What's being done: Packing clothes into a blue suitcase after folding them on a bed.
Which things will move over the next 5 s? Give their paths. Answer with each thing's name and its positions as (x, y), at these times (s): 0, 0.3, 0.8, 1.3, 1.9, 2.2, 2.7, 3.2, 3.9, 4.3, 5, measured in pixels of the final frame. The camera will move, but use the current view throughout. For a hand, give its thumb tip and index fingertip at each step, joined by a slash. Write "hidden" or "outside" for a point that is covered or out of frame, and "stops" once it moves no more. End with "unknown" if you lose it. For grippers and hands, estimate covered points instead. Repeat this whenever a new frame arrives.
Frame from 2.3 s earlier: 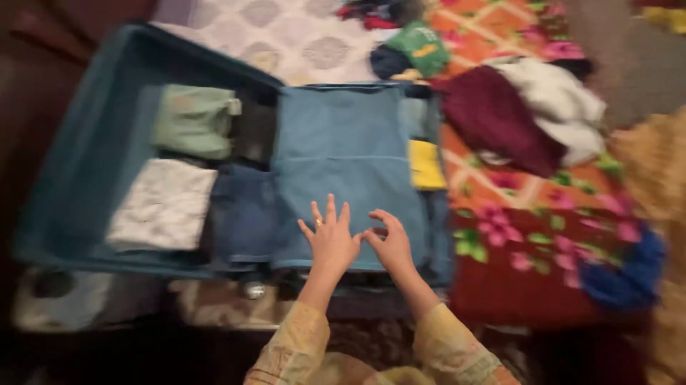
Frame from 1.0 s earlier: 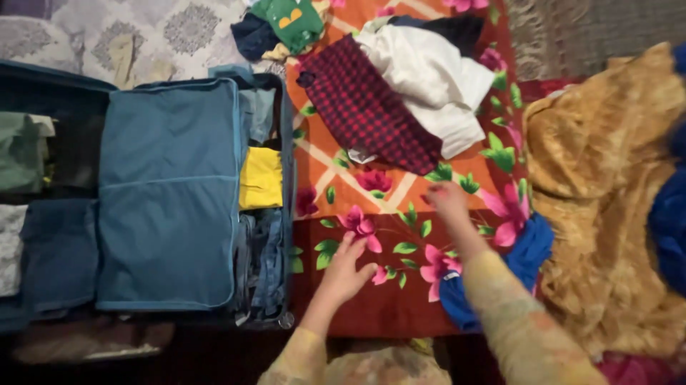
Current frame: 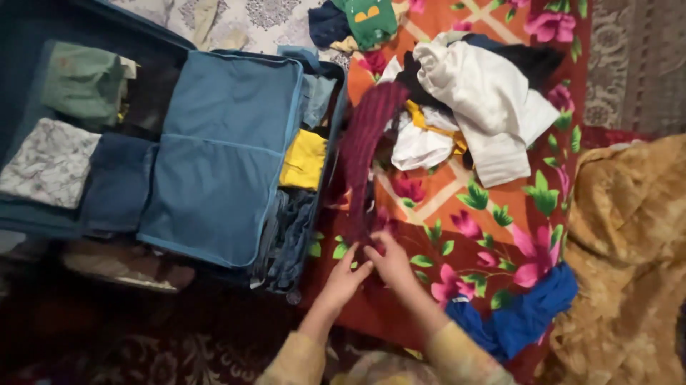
red and black checkered vest: (364, 160) (349, 228) (359, 327) (419, 363) outside outside (419, 267) (408, 257) (414, 262) (417, 262) (426, 246)
left hand: (371, 260)/(360, 241) (355, 279)/(371, 275) (345, 292)/(343, 246) (322, 264)/(331, 242) outside/(311, 348) (315, 383)/(340, 347) (355, 228)/(352, 221) (373, 291)/(361, 283) (373, 300)/(370, 302) (368, 305)/(371, 309) (369, 269)/(362, 257)
right hand: (367, 250)/(372, 240) (366, 287)/(374, 271) outside/(382, 362) outside outside outside (494, 247)/(502, 233) (440, 327)/(458, 323) (457, 324)/(471, 312) (474, 320)/(461, 317) (464, 280)/(480, 282)

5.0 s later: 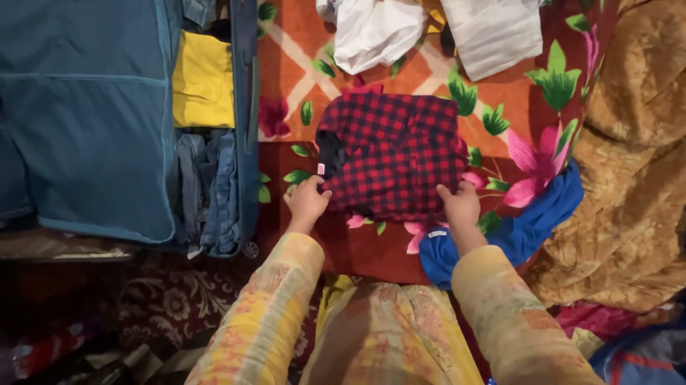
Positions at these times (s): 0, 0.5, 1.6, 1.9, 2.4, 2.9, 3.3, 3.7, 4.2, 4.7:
red and black checkered vest: (391, 155) (385, 154) (384, 161) (383, 158) (384, 156) (391, 169) (392, 182) (390, 181) (387, 187) (388, 189)
left hand: (327, 192)/(318, 181) (310, 167)/(304, 159) (296, 144)/(295, 128) (307, 134)/(299, 131) (342, 178)/(333, 165) (324, 194)/(307, 179) (323, 219)/(319, 216) (337, 213)/(327, 194) (323, 217)/(317, 209) (315, 204)/(313, 202)
right hand: (440, 187)/(459, 186) (442, 197)/(449, 202) (448, 147)/(460, 147) (438, 134)/(456, 127) (435, 178)/(462, 159) (439, 202)/(457, 193) (437, 239)/(442, 236) (442, 220)/(452, 224) (434, 247)/(454, 240) (446, 230)/(444, 229)

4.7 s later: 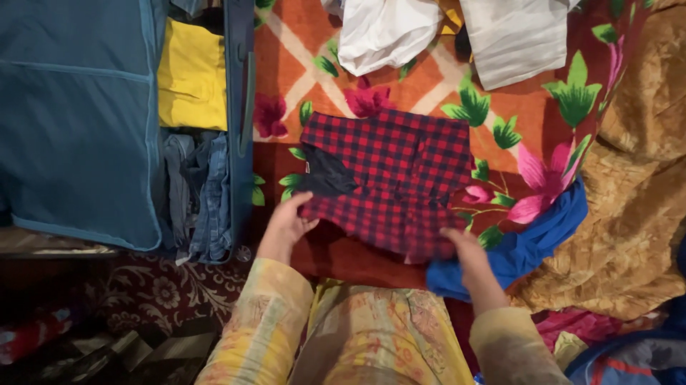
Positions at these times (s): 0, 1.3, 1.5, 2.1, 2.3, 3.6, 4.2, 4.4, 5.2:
red and black checkered vest: (388, 184) (385, 134) (383, 132) (377, 134) (395, 139) outside outside outside outside
left hand: (310, 195)/(308, 192) (378, 178)/(377, 126) (390, 157)/(376, 112) (365, 171)/(371, 122) (362, 155)/(372, 116) outside outside outside outside
right hand: (445, 231)/(442, 230) (442, 135)/(460, 129) (437, 135)/(477, 90) (422, 137)/(427, 124) (429, 149)/(419, 134) outside outside outside outside

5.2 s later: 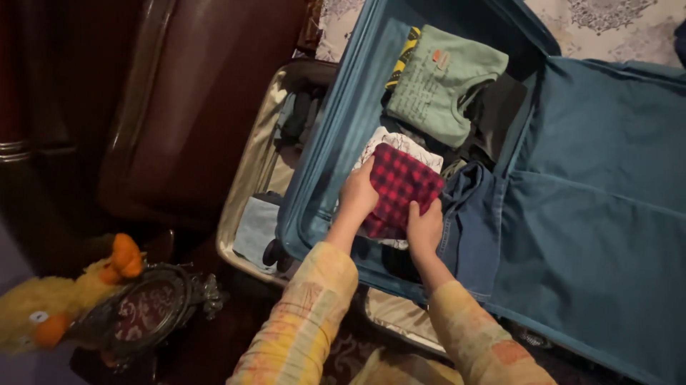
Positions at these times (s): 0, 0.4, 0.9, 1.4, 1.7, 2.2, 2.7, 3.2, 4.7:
left hand: (370, 186)/(371, 158) (372, 185)/(372, 155) (425, 243)/(427, 209) outside outside outside outside outside unknown
right hand: (411, 202)/(427, 196) (404, 206)/(439, 186) (428, 255)/(445, 224) outside outside outside outside outside unknown

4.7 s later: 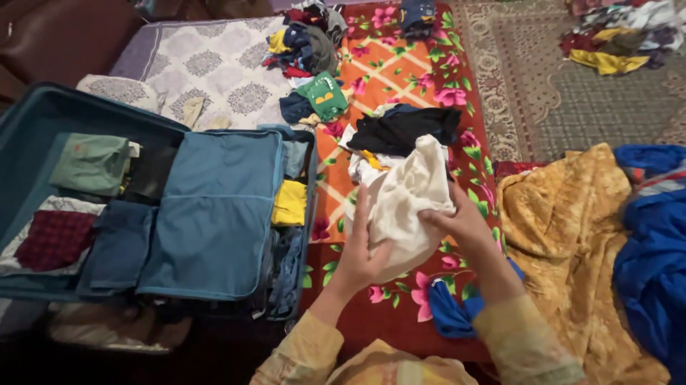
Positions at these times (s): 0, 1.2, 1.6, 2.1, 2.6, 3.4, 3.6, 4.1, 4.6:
cream white pants: (405, 209) (412, 229) (411, 203) (401, 210) (444, 227) (417, 159) (428, 161) (453, 165) (398, 240)
left hand: (386, 243)/(364, 186) (364, 202)/(357, 193) (357, 191)/(351, 177) (342, 199)/(345, 184) (427, 151)/(420, 124) (378, 146)/(379, 130) (390, 134)/(392, 120) (417, 158)/(421, 147) (330, 330)/(325, 323)
right hand: (421, 216)/(427, 183) (434, 183)/(450, 181) (494, 169)/(487, 163) (517, 162)/(511, 151) (436, 139)/(425, 95) (456, 140)/(469, 121) (465, 129)/(476, 111) (494, 196)/(500, 177) (390, 310)/(379, 296)

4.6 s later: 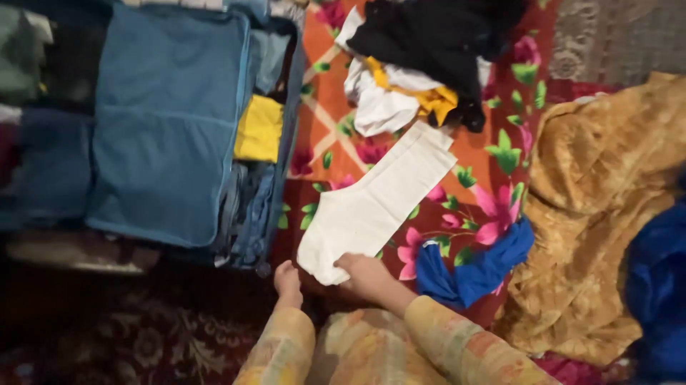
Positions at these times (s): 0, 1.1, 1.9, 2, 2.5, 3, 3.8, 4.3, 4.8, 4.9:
cream white pants: (370, 205) (370, 183) (343, 202) (342, 205) (337, 214) (334, 218) (278, 220) (111, 275) outside outside
left hand: (296, 267)/(292, 259) (335, 182)/(333, 176) (313, 235)/(305, 237) (308, 236)/(312, 237) (315, 238)/(308, 242) (324, 244)/(310, 241) (243, 244)/(245, 232) (57, 319)/(51, 298) outside outside
right hand: (347, 284)/(338, 265) (402, 126)/(402, 114) (365, 179)/(373, 169) (344, 202)/(349, 192) (319, 249)/(320, 242) (353, 200)/(357, 178) (316, 193)/(314, 184) (167, 242)/(161, 224) (25, 200)/(25, 184) (17, 193)/(17, 177)

